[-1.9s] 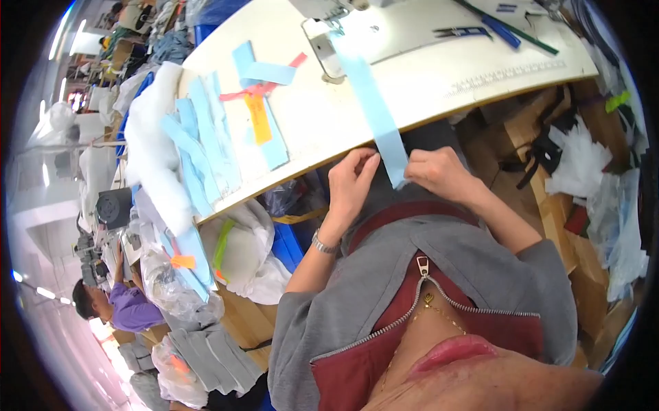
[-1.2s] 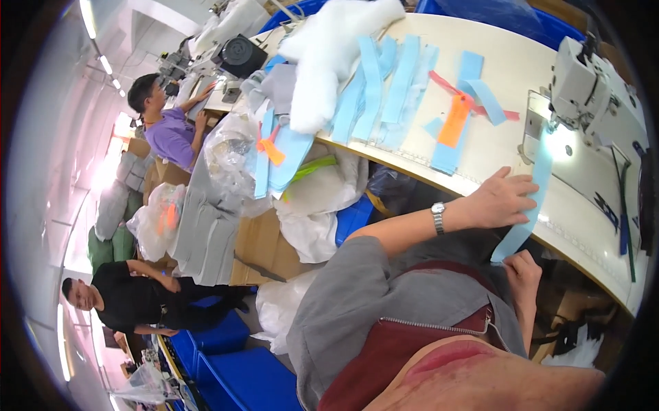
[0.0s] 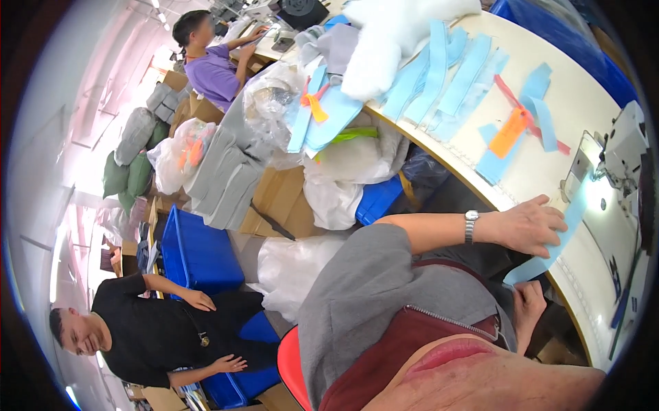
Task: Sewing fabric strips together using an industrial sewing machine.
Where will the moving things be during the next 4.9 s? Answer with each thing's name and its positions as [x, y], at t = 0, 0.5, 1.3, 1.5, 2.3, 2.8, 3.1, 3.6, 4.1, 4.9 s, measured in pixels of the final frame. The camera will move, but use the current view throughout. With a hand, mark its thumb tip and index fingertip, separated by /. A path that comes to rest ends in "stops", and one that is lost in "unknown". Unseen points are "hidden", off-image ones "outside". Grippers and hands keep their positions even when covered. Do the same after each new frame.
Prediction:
light blue fabric strip with white backing: [563, 234] [565, 231] [558, 238] [549, 240] [547, 242] [550, 236] [552, 233] [553, 231] [563, 222] [571, 205]
left hand: [543, 259]/[548, 245] [543, 258]/[549, 245] [536, 250]/[545, 242] [537, 249]/[551, 238] [534, 248]/[548, 238] [533, 249]/[548, 240] [535, 248]/[550, 238] [534, 245]/[551, 235] [553, 218]/[568, 208] [548, 223]/[562, 216]
right hand: [515, 292]/[519, 290] [515, 292]/[519, 288] [510, 291]/[514, 282] [505, 291]/[510, 292] [500, 296]/[503, 299] [499, 299]/[503, 302] [503, 297]/[507, 301] [507, 297]/[510, 300] [537, 278]/[538, 278] [549, 259]/[554, 258]

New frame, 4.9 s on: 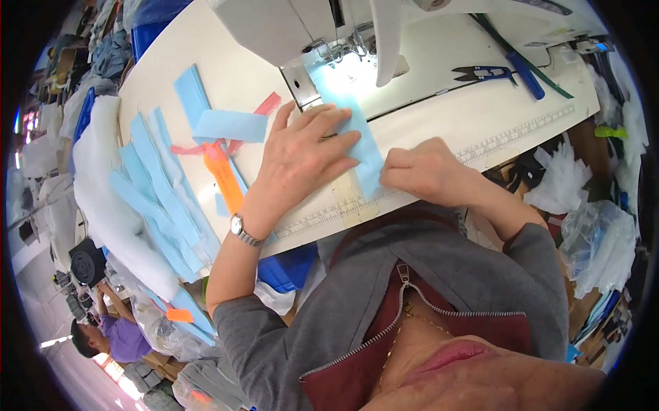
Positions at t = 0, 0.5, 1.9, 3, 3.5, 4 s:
light blue fabric strip with white backing: [348, 115] [345, 95] [340, 85] [293, 47] [310, 114] [284, 180]
left hand: [351, 164]/[353, 140] [328, 114]/[327, 94] [333, 132]/[343, 116] [303, 85]/[307, 80] [309, 148]/[273, 116] [262, 119]/[251, 95]
right hand: [395, 184]/[396, 179] [368, 130]/[370, 127] [386, 108]/[365, 114] [379, 97]/[363, 82] [339, 177]/[329, 175] [338, 251]/[327, 248]

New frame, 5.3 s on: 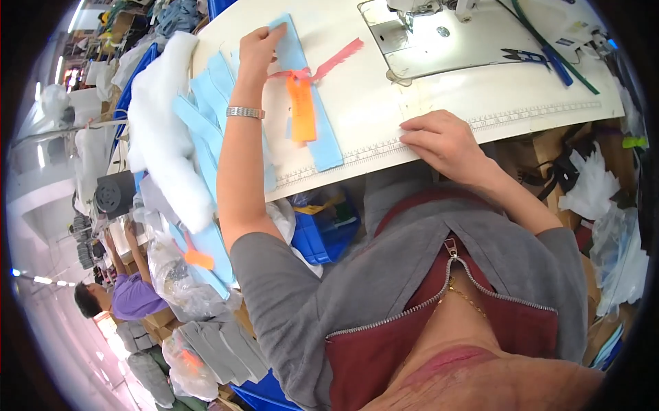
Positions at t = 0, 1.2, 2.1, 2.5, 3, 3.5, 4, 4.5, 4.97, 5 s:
light blue fabric strip: [290, 53] [151, 109] [490, 166] [496, 169] [488, 167] [483, 167] [528, 185] [512, 150] [496, 158] [496, 162]
thin white padding strip: hidden hidden hidden hidden hidden [600, 198] [601, 152] [529, 136] [510, 147] [511, 151]
left hand: [285, 33]/[285, 33] [177, 106]/[182, 100] [457, 140]/[460, 131] [471, 142]/[477, 133] [462, 152]/[467, 145] [464, 156]/[464, 151] [533, 172]/[536, 169] [510, 144]/[514, 139] [493, 155]/[498, 146] [493, 159]/[498, 148]
right hand: [410, 146]/[407, 138] [307, 64]/[289, 61] [594, 183]/[597, 182] [607, 167]/[608, 170] [618, 177]/[620, 177] [612, 176]/[614, 180] [601, 168]/[603, 163] [508, 169]/[516, 162] [515, 141]/[515, 125] [513, 140]/[512, 124]

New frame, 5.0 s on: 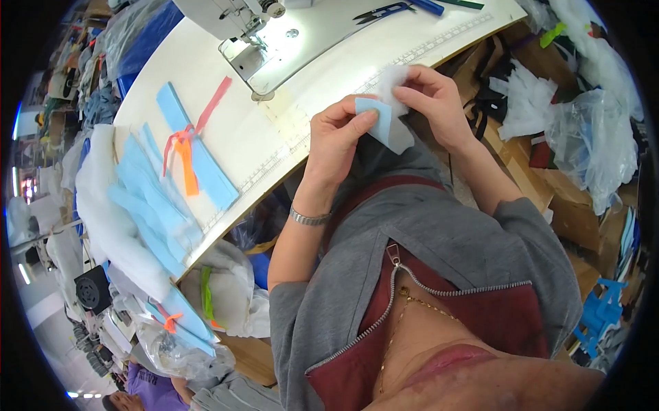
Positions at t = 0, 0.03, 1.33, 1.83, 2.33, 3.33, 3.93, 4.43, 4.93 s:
light blue fabric strip: [378, 120] [378, 124] [319, 125] [314, 116] [305, 120] [309, 115] [309, 115] [303, 111] [309, 135]
thin white padding strip: [394, 103] [394, 105] [345, 120] [335, 109] [340, 124] [346, 120] [348, 121] [341, 117] [335, 133]
left hand: [372, 119]/[376, 108] [373, 122]/[376, 110] [274, 113]/[278, 94] [269, 98]/[253, 83] [277, 83]/[267, 71] [263, 64]/[256, 66] [262, 61]/[254, 60] [326, 197]/[328, 188] [324, 196]/[330, 171]
right hand: [396, 95]/[390, 79] [393, 94]/[386, 80] [343, 144]/[339, 133] [339, 133]/[337, 125] [315, 94]/[297, 92] [296, 68]/[285, 67] [297, 64]/[284, 64] [399, 137]/[395, 128] [348, 172]/[347, 174]

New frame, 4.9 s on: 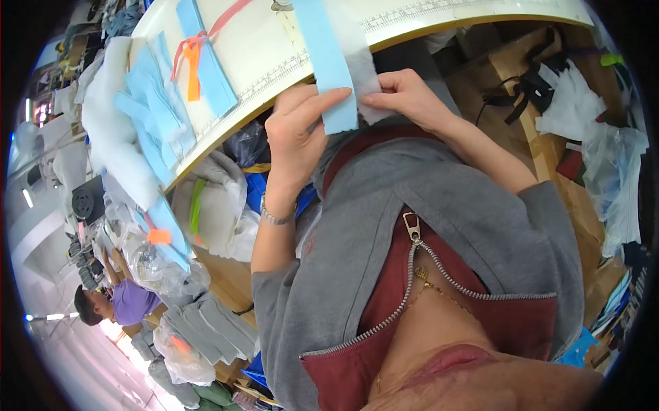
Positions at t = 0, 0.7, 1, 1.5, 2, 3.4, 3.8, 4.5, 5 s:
light blue fabric strip: [326, 51] [335, 54] [335, 55] [336, 54] [342, 58] [333, 46] [332, 50] [337, 51] [330, 47]
thin white padding strip: [357, 57] [357, 66] [361, 70] hidden hidden hidden [356, 56] [352, 46] [349, 39]
left hand: [328, 118]/[340, 91] [352, 122]/[358, 114] [357, 124]/[361, 115] [355, 123]/[362, 114] [356, 122]/[365, 116] [294, 17]/[301, 11] [294, 24]/[308, 15] [301, 30]/[318, 14] [287, 5]/outside
right hand: [363, 101]/[363, 104] [357, 75]/[349, 102] [357, 82]/[352, 106] [363, 82]/[356, 105] [377, 121]/[375, 110] [386, 132]/[386, 126] [381, 135]/[384, 129] [390, 131]/[386, 125] [388, 130]/[386, 124]

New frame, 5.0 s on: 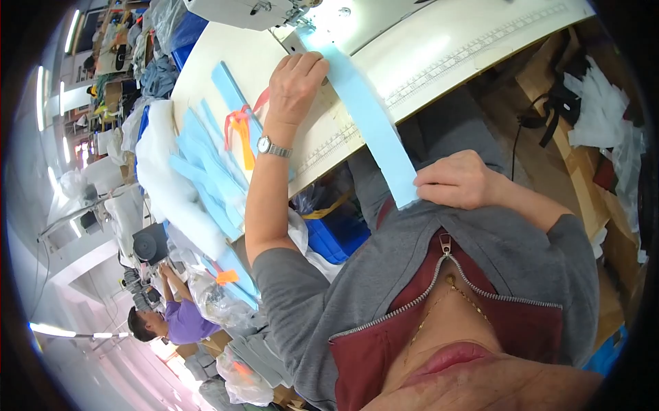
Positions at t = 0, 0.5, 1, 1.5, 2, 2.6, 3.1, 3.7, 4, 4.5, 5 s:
light blue fabric strip: [368, 115] [373, 121] [377, 124] [375, 114] [371, 103] [369, 102] [367, 106] [367, 105] [362, 93] [349, 74] [341, 64]
thin white padding strip: [383, 108] [389, 114] [382, 171] [385, 165] [383, 158] [380, 150] hidden hidden hidden hidden hidden
left hand: [318, 72]/[327, 62] [322, 81]/[335, 69] [344, 109]/[354, 96] [354, 112]/[361, 101] [374, 128]/[371, 108] [348, 124]/[370, 101] [359, 137]/[366, 129] [357, 132]/[375, 117] [365, 137]/[378, 117] [342, 98]/[354, 81] [338, 101]/[346, 89]
right hand: [428, 193]/[425, 190] [431, 192]/[429, 189] [427, 189]/[428, 186] [428, 187]/[426, 185] [434, 186]/[430, 183] [428, 167]/[424, 163] [417, 171]/[419, 169] [420, 171]/[419, 166] [423, 169]/[418, 167] [409, 124]/[402, 119] [394, 107]/[389, 101]

